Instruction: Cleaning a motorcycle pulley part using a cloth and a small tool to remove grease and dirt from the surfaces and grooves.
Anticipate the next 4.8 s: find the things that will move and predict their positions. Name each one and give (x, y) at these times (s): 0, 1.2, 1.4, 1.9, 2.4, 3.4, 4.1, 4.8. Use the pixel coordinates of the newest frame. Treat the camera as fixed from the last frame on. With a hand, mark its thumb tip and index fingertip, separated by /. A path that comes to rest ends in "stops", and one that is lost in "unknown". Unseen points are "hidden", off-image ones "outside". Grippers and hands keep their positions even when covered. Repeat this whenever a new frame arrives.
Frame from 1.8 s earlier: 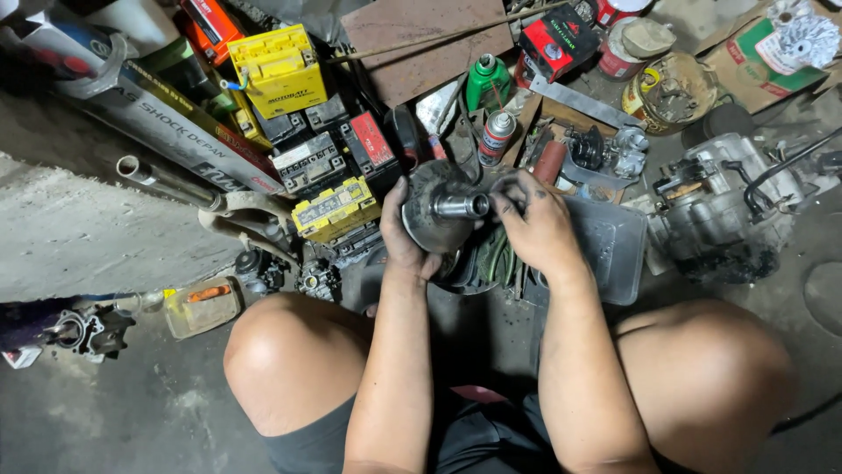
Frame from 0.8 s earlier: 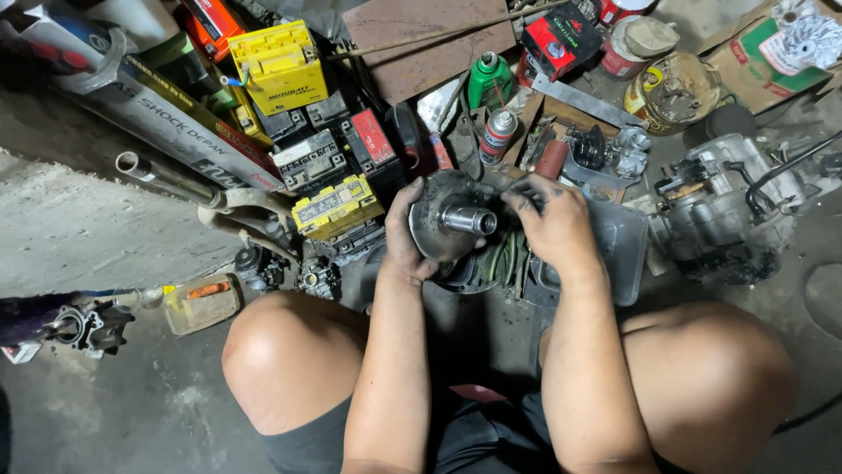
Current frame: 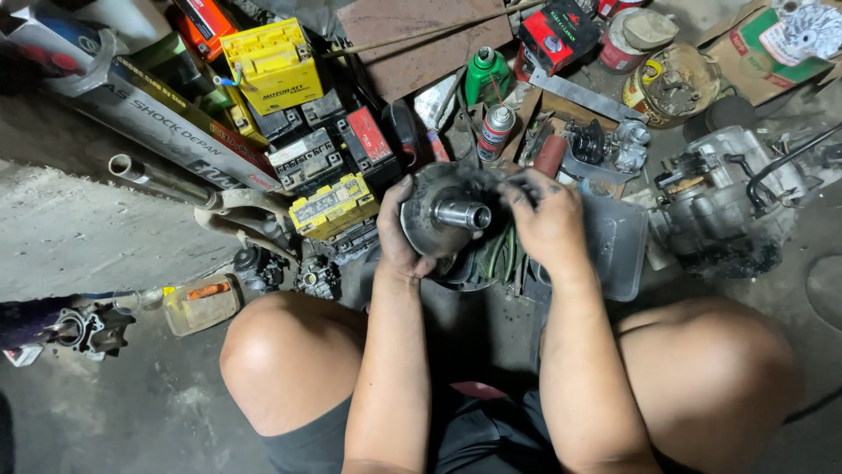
round metal pulley with shaft: (441, 212) (456, 222) (461, 224) (446, 215) (446, 218) (434, 210) (448, 214) (403, 194)
small dark cleaning brush: (487, 183) (488, 176) (474, 184) (477, 194) (478, 202) (494, 196) (474, 192) (477, 196)
left hand: (406, 173)/(444, 169) (433, 185)/(455, 189) (443, 185)/(458, 190) (420, 173)/(453, 177) (417, 175)/(450, 176) (408, 167)/(443, 175) (414, 176)/(446, 173) (358, 172)/(388, 157)
right hand: (502, 189)/(499, 189) (501, 181)/(504, 183) (495, 186)/(495, 186) (496, 199)/(493, 195) (498, 203)/(494, 201) (513, 198)/(510, 194) (486, 196)/(486, 195) (485, 208)/(492, 204)

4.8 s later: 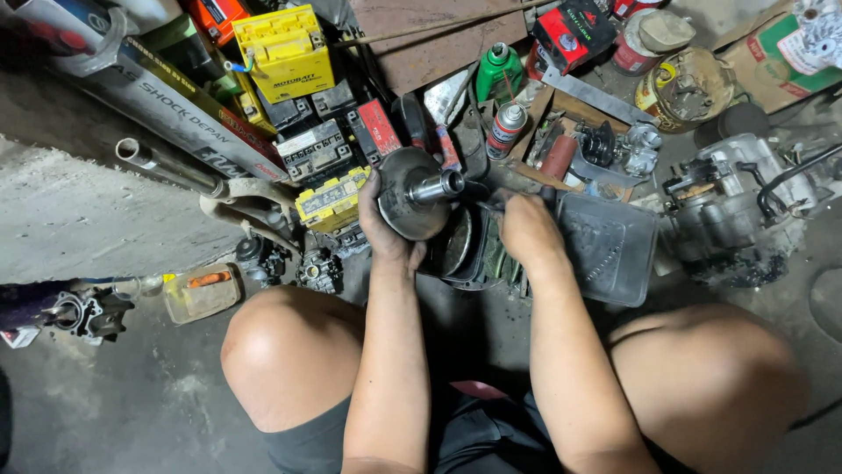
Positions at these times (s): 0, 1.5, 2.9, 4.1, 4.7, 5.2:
round metal pulley with shaft: (414, 194) (421, 193) (413, 191) (433, 194) (439, 200) (449, 198)
small dark cleaning brush: (487, 198) (472, 204) (461, 230) (488, 201) (493, 194) (507, 180)
left hand: (371, 170)/(400, 156) (370, 173)/(403, 165) (358, 185)/(388, 172) (378, 178)/(411, 163) (392, 169)/(430, 151) (405, 168)/(441, 159)
right hand: (495, 210)/(501, 207) (502, 215)/(494, 204) (485, 232)/(471, 227) (515, 213)/(501, 210) (506, 207)/(498, 192) (519, 190)/(512, 186)

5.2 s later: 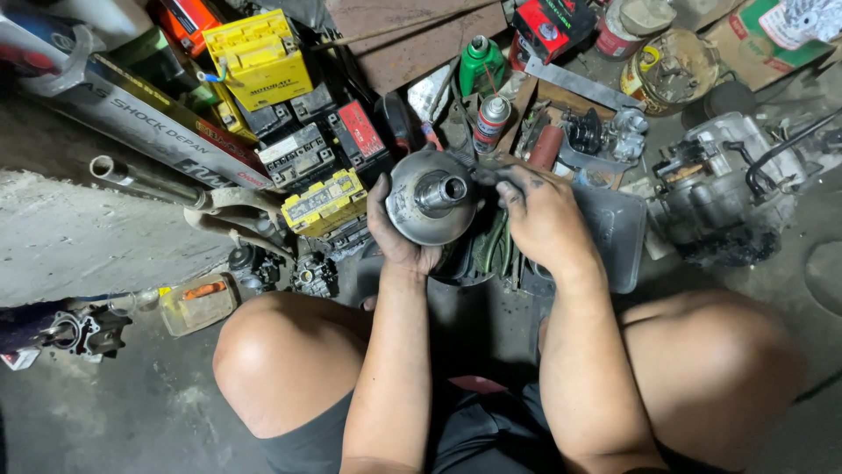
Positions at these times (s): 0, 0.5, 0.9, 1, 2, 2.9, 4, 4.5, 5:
round metal pulley with shaft: (432, 196) (442, 201) (445, 205) (446, 206) (431, 197) (445, 212) (454, 221) (462, 232) (470, 220)
small dark cleaning brush: (489, 175) (488, 179) (492, 170) (489, 174) (486, 182) (491, 185) (493, 182) (507, 222) (489, 211)
left hand: (385, 168)/(422, 157) (398, 169)/(436, 160) (404, 176)/(440, 168) (408, 174)/(442, 168) (381, 177)/(413, 165) (406, 169)/(449, 164) (419, 178)/(461, 179) (435, 185)/(469, 196) (411, 166)/(473, 188)
right hand: (502, 185)/(495, 181) (507, 194)/(501, 182) (517, 186)/(514, 180) (509, 190)/(501, 182) (515, 198)/(513, 188) (511, 197)/(509, 189) (517, 194)/(513, 193) (493, 256)/(486, 217) (473, 236)/(482, 204)

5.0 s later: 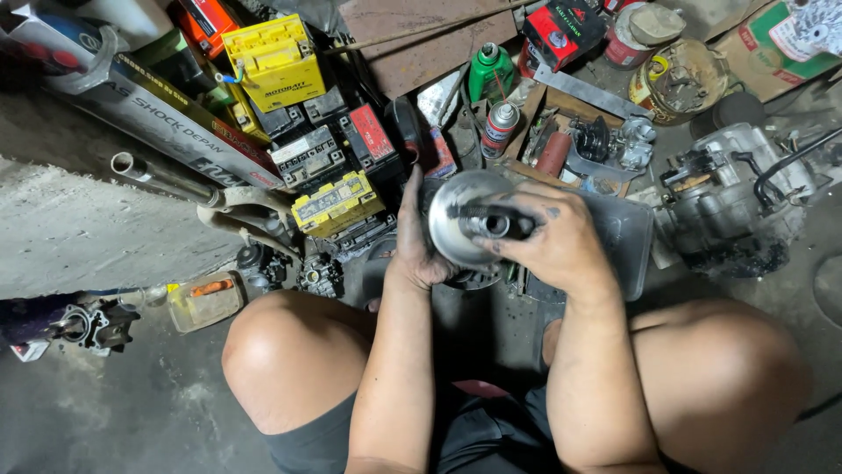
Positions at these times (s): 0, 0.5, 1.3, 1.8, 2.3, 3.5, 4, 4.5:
round metal pulley with shaft: (475, 220) (477, 192) (415, 178) (433, 185) (415, 180) (456, 195) (455, 193) (449, 188)
small dark cleaning brush: (495, 211) (508, 171) (492, 199) (492, 194) (492, 188) (502, 167) (492, 175) (500, 184)
left hand: (417, 165)/(478, 188) (427, 174)/(472, 168) (358, 178)/(403, 159) (379, 180)/(420, 166) (339, 181)/(402, 150) (402, 161)/(455, 158) (400, 161)/(453, 156) (394, 175)/(432, 149)
right hand: (478, 236)/(487, 204) (475, 194)/(504, 193) (492, 210)/(496, 203) (494, 208)/(491, 203) (511, 197)/(517, 194) (521, 180)/(520, 180) (515, 186)/(515, 184) (511, 193)/(510, 188)

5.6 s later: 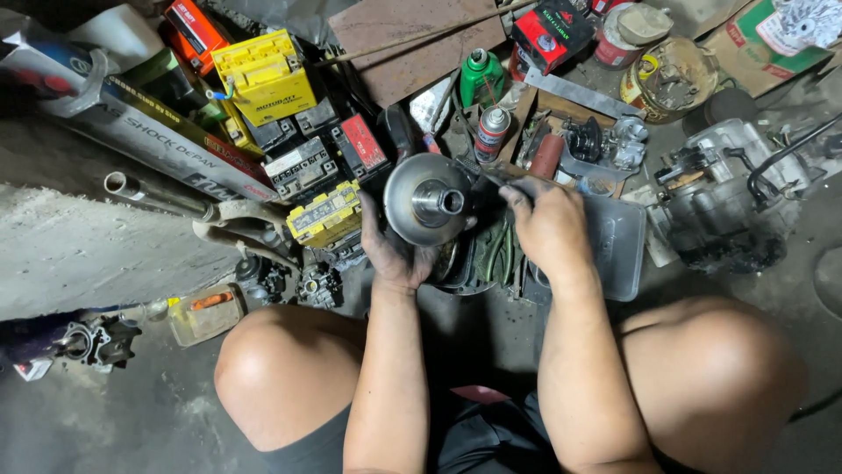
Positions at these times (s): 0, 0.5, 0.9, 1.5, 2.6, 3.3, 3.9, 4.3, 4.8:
round metal pulley with shaft: (429, 200) (446, 210) (453, 216) (463, 225) (455, 220) (463, 222) (456, 215) (429, 203) (437, 208)
small dark cleaning brush: (489, 176) (488, 189) (489, 177) (464, 206) (508, 179) (483, 179) (505, 174) (499, 176) (504, 170)
left hand: (356, 188)/(416, 173) (366, 181)/(446, 178) (375, 184)/(457, 183) (389, 183)/(467, 185) (379, 186)/(459, 186) (391, 185)/(466, 184) (382, 183)/(458, 181) (361, 181)/(427, 165) (381, 193)/(426, 182)
right hand: (503, 194)/(506, 194) (503, 196)/(505, 196) (504, 188)/(507, 190) (490, 204)/(494, 200) (530, 192)/(532, 187) (506, 186)/(506, 184) (530, 189)/(529, 185) (516, 186)/(516, 185) (528, 183)/(528, 182)

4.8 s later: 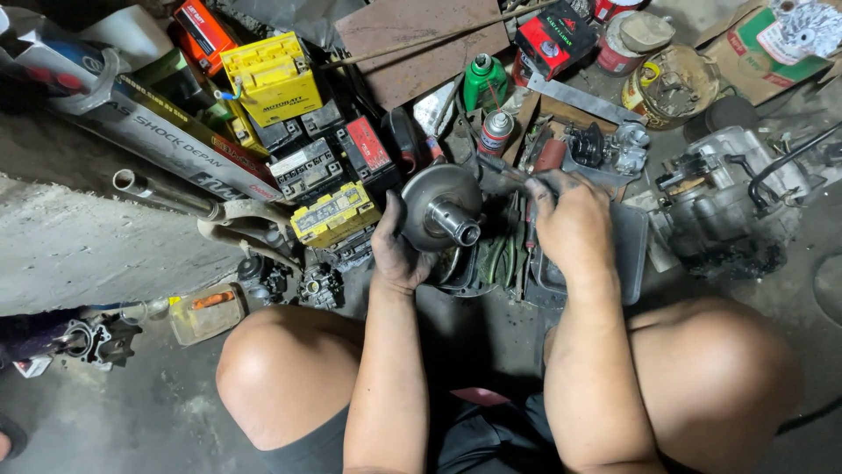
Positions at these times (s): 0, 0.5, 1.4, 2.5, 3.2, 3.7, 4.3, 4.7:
round metal pulley with shaft: (441, 209) (434, 203) (417, 203) (410, 201) (412, 198) (427, 206) (428, 206) (434, 206)
small dark cleaning brush: (508, 172) (479, 185) (462, 196) (465, 189) (466, 222) (469, 196) (488, 184) (491, 182)
left hand: (385, 193)/(430, 183) (374, 180)/(427, 171) (337, 189)/(409, 172) (335, 194)/(404, 170) (342, 195)/(400, 171) (358, 187)/(418, 172) (380, 190)/(424, 177) (389, 199)/(427, 184)
right hand: (532, 185)/(532, 184) (499, 191)/(500, 187) (485, 202)/(482, 195) (493, 201)/(495, 202) (496, 224)/(493, 218) (493, 202)/(493, 199) (513, 193)/(515, 191) (511, 192)/(518, 184)

